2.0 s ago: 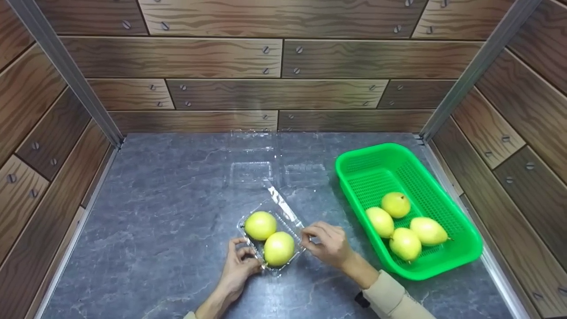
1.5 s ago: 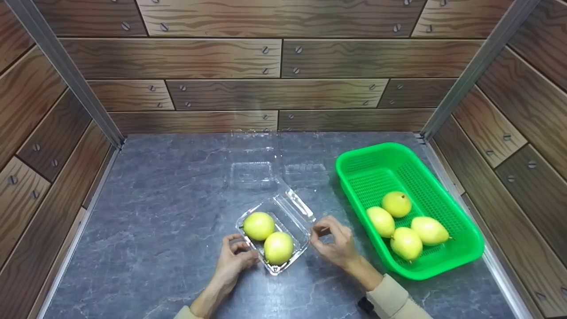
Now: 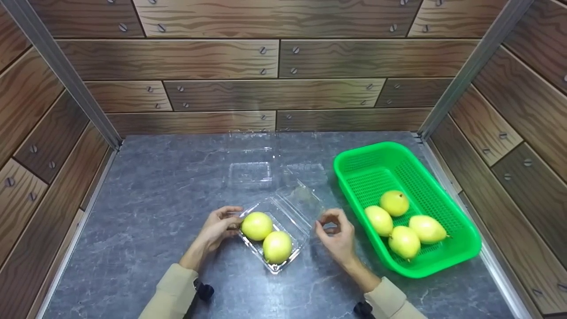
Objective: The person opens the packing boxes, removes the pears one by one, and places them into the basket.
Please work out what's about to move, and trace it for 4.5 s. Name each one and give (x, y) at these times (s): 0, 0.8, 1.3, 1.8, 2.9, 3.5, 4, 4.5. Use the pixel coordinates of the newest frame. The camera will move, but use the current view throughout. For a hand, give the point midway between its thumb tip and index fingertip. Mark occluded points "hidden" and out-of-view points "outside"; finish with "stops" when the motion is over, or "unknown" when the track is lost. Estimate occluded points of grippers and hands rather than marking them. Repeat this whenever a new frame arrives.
clear plastic clamshell box: (280, 227) (280, 229) (277, 230) (277, 232) (276, 233) (274, 239) stops
yellow pear: (277, 247) (283, 251) (286, 253) (287, 255) (288, 262) stops
yellow pear: (257, 226) (256, 237) (256, 245) (257, 251) (256, 261) (257, 268) stops
left hand: (252, 218) (253, 233) (253, 243) (252, 249) (252, 247) (253, 254) stops
right hand: (327, 222) (324, 213) (322, 208) (318, 204) (312, 203) (309, 207) stops

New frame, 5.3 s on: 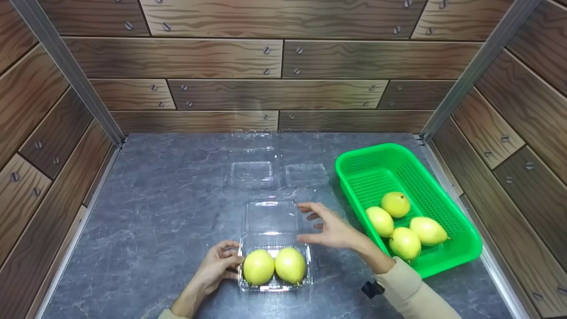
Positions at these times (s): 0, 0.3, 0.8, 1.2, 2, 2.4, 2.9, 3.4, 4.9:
yellow pear: (290, 265) (290, 265) (290, 265) (290, 265) (287, 265) (286, 266) (285, 265) (287, 261) (353, 201)
right hand: (305, 224) (301, 238) (294, 253) (292, 258) (290, 267) (289, 270) (290, 271) (291, 265) (352, 206)

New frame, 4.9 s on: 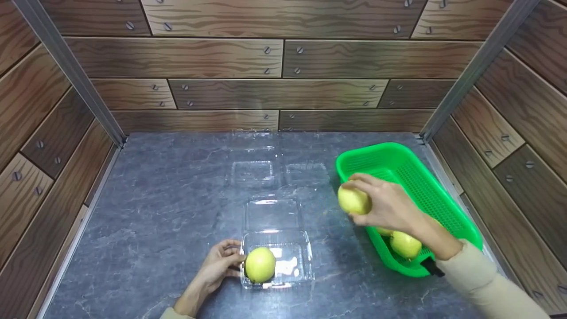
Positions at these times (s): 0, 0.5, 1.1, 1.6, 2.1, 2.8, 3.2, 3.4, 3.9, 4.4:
yellow pear: (353, 199) (368, 184) (375, 182) (378, 185) (381, 191) (384, 194) stops
right hand: (353, 205) (367, 190) (375, 186) (378, 190) (382, 194) (384, 197) (383, 197) (384, 193) (375, 186) (345, 204)

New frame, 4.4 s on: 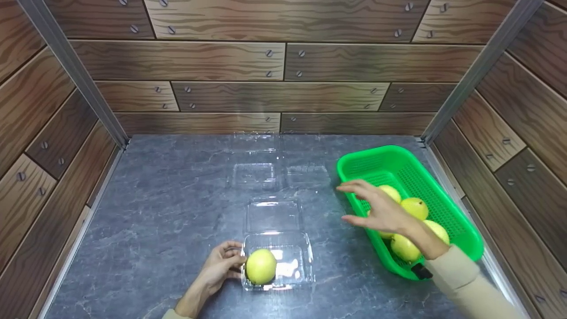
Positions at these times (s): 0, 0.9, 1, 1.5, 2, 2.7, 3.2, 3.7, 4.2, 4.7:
yellow pear: (260, 267) (260, 267) (260, 267) (260, 267) (260, 267) (261, 267) (264, 263) (279, 254) (296, 242) (318, 233)
right hand: (346, 207) (301, 248) (297, 251) (280, 261) (274, 267) (268, 269) (271, 267) (285, 259) (302, 250) (324, 240)

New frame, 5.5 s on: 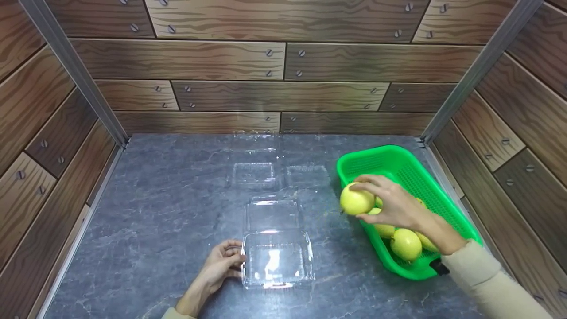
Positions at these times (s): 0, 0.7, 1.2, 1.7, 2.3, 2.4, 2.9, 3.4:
yellow pear: (357, 199) (381, 184) (376, 190) (371, 193) (373, 189) (371, 190) (364, 194) hidden
right hand: (361, 206) (382, 189) (379, 195) (374, 197) (375, 194) (374, 193) (367, 196) unknown

